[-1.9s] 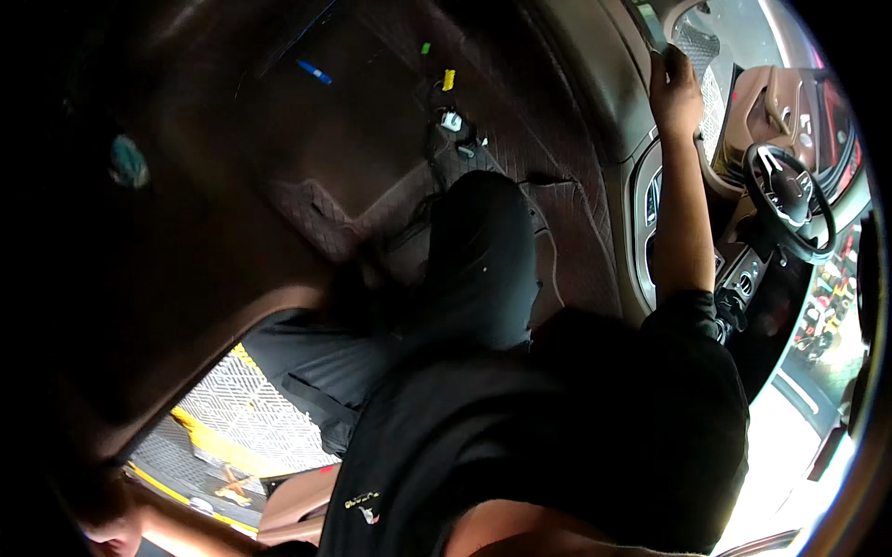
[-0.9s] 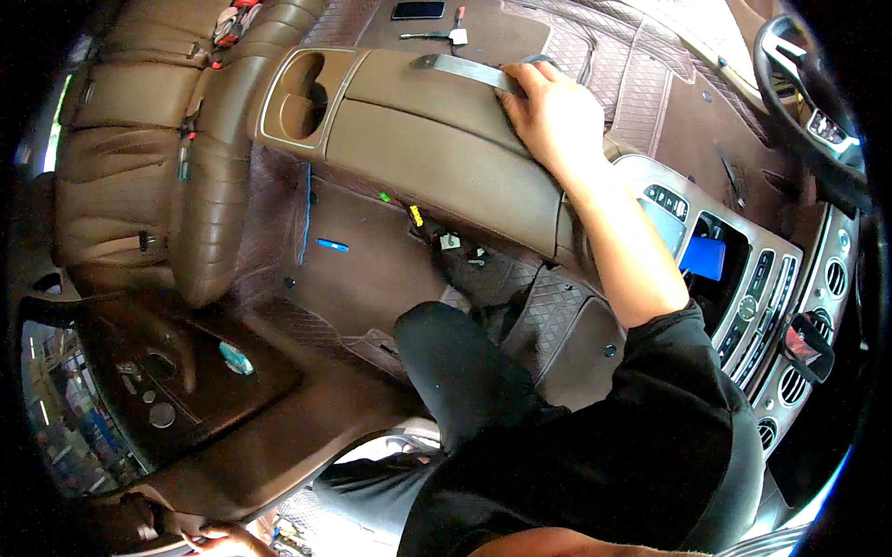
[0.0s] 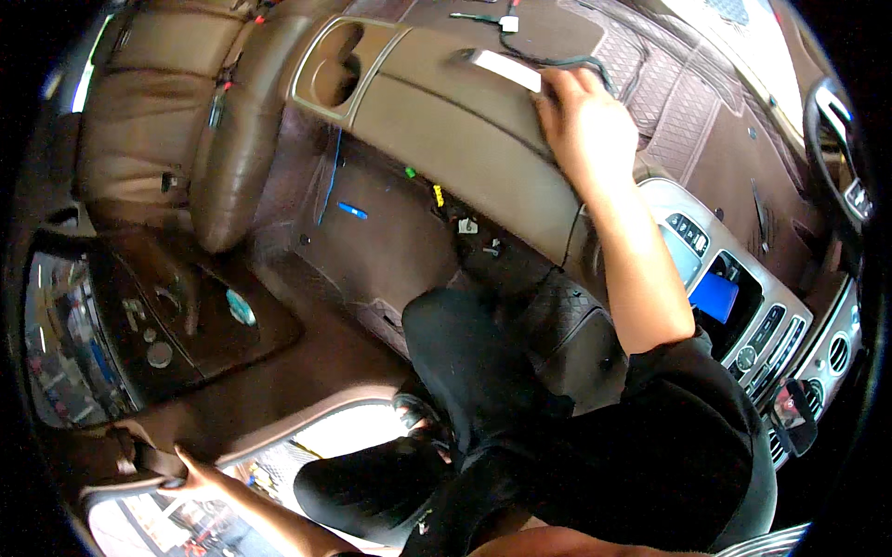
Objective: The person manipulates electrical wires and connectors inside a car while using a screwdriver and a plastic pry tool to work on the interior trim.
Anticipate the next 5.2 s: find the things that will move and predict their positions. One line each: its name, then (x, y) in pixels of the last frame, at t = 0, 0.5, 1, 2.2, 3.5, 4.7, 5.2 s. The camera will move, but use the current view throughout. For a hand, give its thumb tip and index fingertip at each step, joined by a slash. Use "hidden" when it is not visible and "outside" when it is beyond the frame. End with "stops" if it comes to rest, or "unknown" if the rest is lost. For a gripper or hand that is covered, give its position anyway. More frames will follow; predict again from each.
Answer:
green-handled screwdriver: hidden (527, 58) (527, 58) (516, 75) hidden (302, 294) (375, 285)
left hand: (173, 444)/(158, 491) (172, 431)/(151, 468) outside (505, 89)/(513, 84) (587, 21)/(594, 7) (321, 296)/(320, 291) (375, 289)/(367, 287)
right hand: (544, 97)/(552, 78) (553, 97)/(555, 90) (540, 118)/(537, 94) (519, 121)/(522, 104) (532, 124)/(540, 115) (538, 88)/(548, 75) (562, 79)/(589, 66)

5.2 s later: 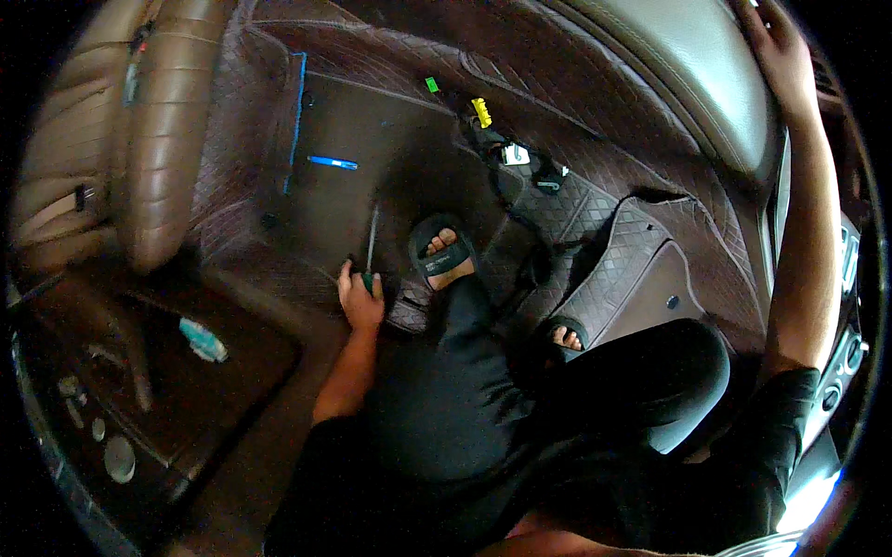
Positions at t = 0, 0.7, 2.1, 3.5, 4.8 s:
flat silver pry tool: hidden (485, 211) (505, 227) stops
green-handled screwdriver: (369, 267) (373, 256) (365, 205) (480, 165) (488, 107)
left hand: (377, 273)/(364, 273) (376, 262)/(363, 262) (363, 251)/(350, 246) (486, 195)/(477, 167) (476, 162)/(490, 154)
right hand: outside (518, 240)/(528, 239) (662, 177)/(656, 162) (474, 132)/(466, 135) (485, 101)/(476, 109)

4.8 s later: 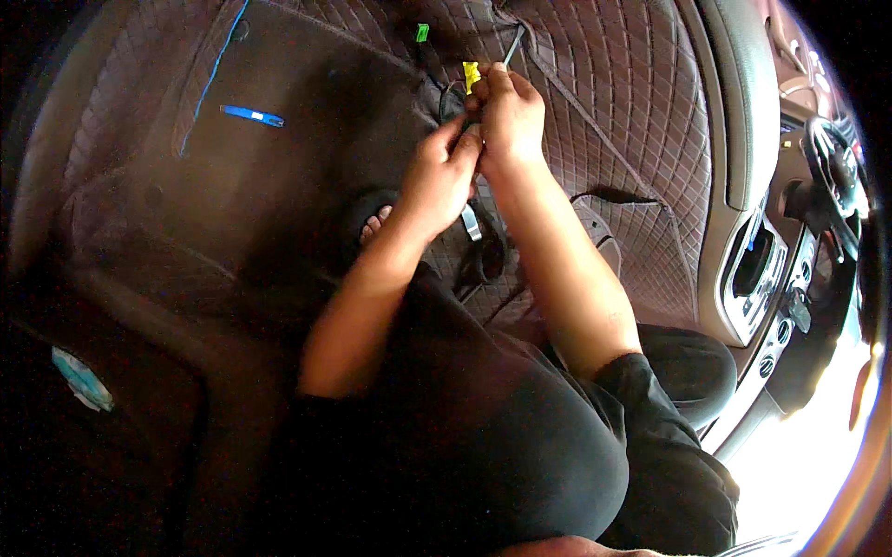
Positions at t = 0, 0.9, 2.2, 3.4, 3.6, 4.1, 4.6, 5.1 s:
green-handled screwdriver: (500, 72) (520, 110) (557, 215) (588, 181) (621, 174) (623, 153) (562, 162) (574, 167)
left hand: (477, 131)/(484, 125) (526, 121)/(533, 132) (563, 75)/(560, 81) (567, 66)/(562, 67) (558, 64)/(558, 57) (553, 71)/(558, 62) (565, 148)/(554, 137) (582, 185)/(570, 162)
right hand: (496, 66)/(477, 73) (539, 150)/(526, 150) (553, 258)/(534, 265) (591, 208)/(576, 205) (642, 199)/(622, 193) (661, 163)/(637, 151) (555, 190)/(570, 169) (570, 190)/(576, 167)

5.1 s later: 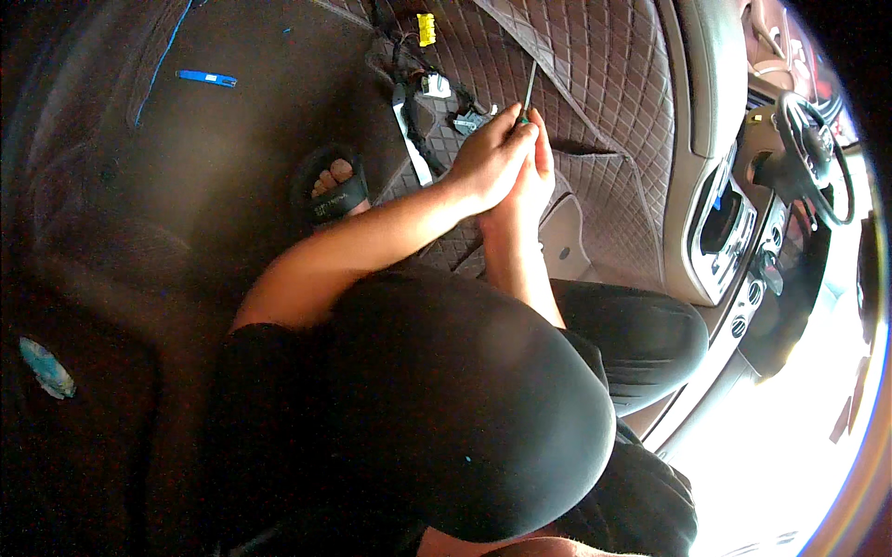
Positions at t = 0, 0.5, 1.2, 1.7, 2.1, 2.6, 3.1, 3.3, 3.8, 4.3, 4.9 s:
green-handled screwdriver: (525, 111) (516, 127) (525, 96) (521, 93) (522, 145) (519, 139) (517, 114) (507, 105) (518, 96) (531, 123) (492, 83)
left hand: (534, 127)/(522, 108) (494, 43)/(506, 19) (493, 15)/(494, 8) (485, 20)/(491, 4) (495, 30)/(492, 9) (520, 79)/(519, 80) (521, 104)/(531, 118) (514, 97)/(527, 110) (535, 90)/(521, 107) (543, 72)/(528, 99) (470, 106)/(461, 84)
right hand: (522, 134)/(529, 112) (522, 143)/(526, 121) (532, 108)/(534, 87) (524, 109)/(526, 85) (529, 165)/(529, 139) (526, 159)/(525, 136) (532, 148)/(523, 124) (511, 146)/(509, 123) (532, 138)/(527, 112) (559, 113)/(538, 97) (501, 88)/(493, 67)

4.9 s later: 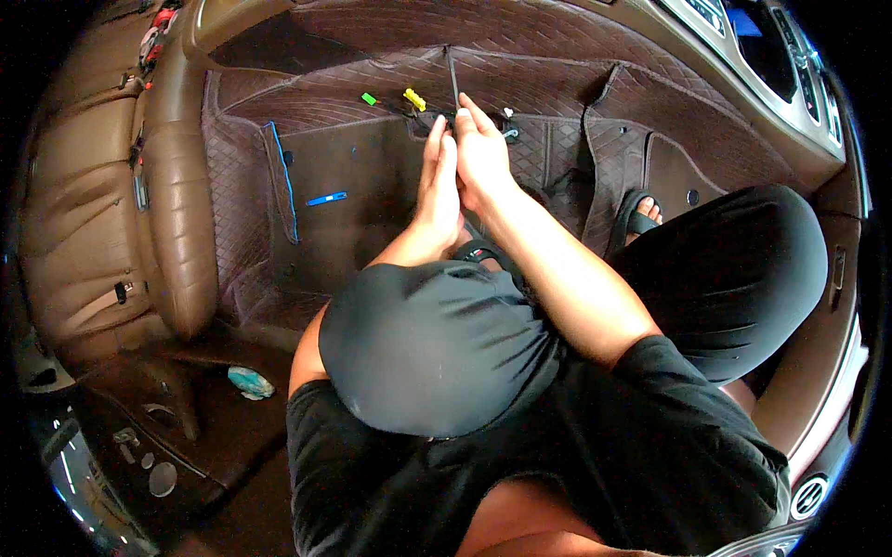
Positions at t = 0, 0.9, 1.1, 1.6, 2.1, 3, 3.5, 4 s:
green-handled screwdriver: (457, 106) (468, 118) (468, 117) (458, 100) (464, 116) (434, 86) (438, 112) (434, 106)
left hand: (438, 137)/(446, 120) (466, 145)/(465, 123) (464, 139)/(465, 119) (445, 121)/(457, 106) (464, 146)/(463, 122) (430, 110)/(436, 94) (443, 139)/(442, 118) (439, 135)/(435, 113)
right hand: (463, 105)/(460, 91) (477, 125)/(471, 111) (476, 119)/(472, 107) (463, 107)/(463, 96) (473, 127)/(467, 113) (440, 97)/(440, 89) (452, 124)/(446, 112) (446, 118)/(442, 109)

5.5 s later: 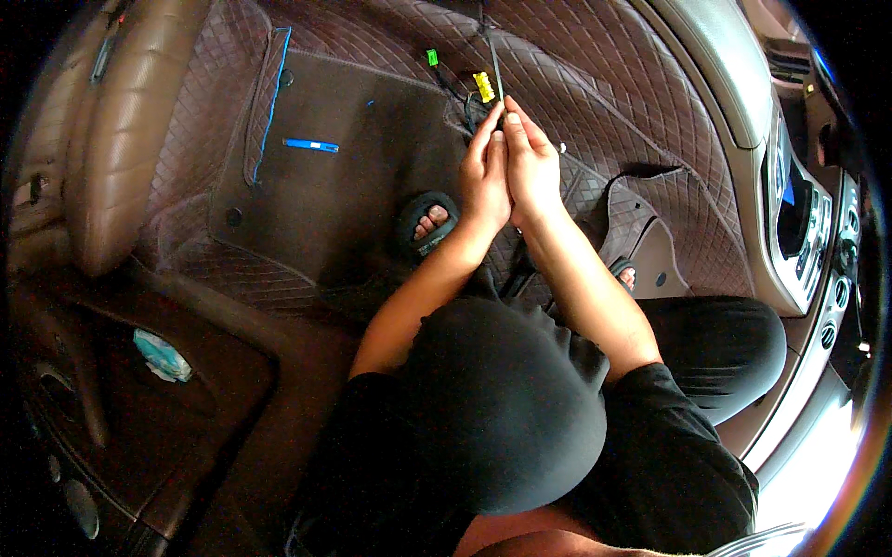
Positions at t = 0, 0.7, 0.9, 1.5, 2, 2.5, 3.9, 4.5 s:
green-handled screwdriver: (500, 99) (498, 72) (493, 85) (531, 162) (578, 166) (576, 167) (562, 167) (573, 133)
left hand: (499, 130)/(501, 105) (486, 97)/(495, 80) (483, 107)/(490, 86) (514, 184)/(518, 168) (574, 175)/(575, 153) (572, 179)/(572, 155) (554, 122)/(527, 91) (581, 132)/(570, 149)
right hand: (512, 115)/(503, 101) (504, 91)/(492, 81) (498, 97)/(492, 84) (530, 175)/(528, 158) (579, 189)/(574, 170) (578, 181)/(573, 164) (560, 180)/(566, 162) (568, 171)/(565, 151)

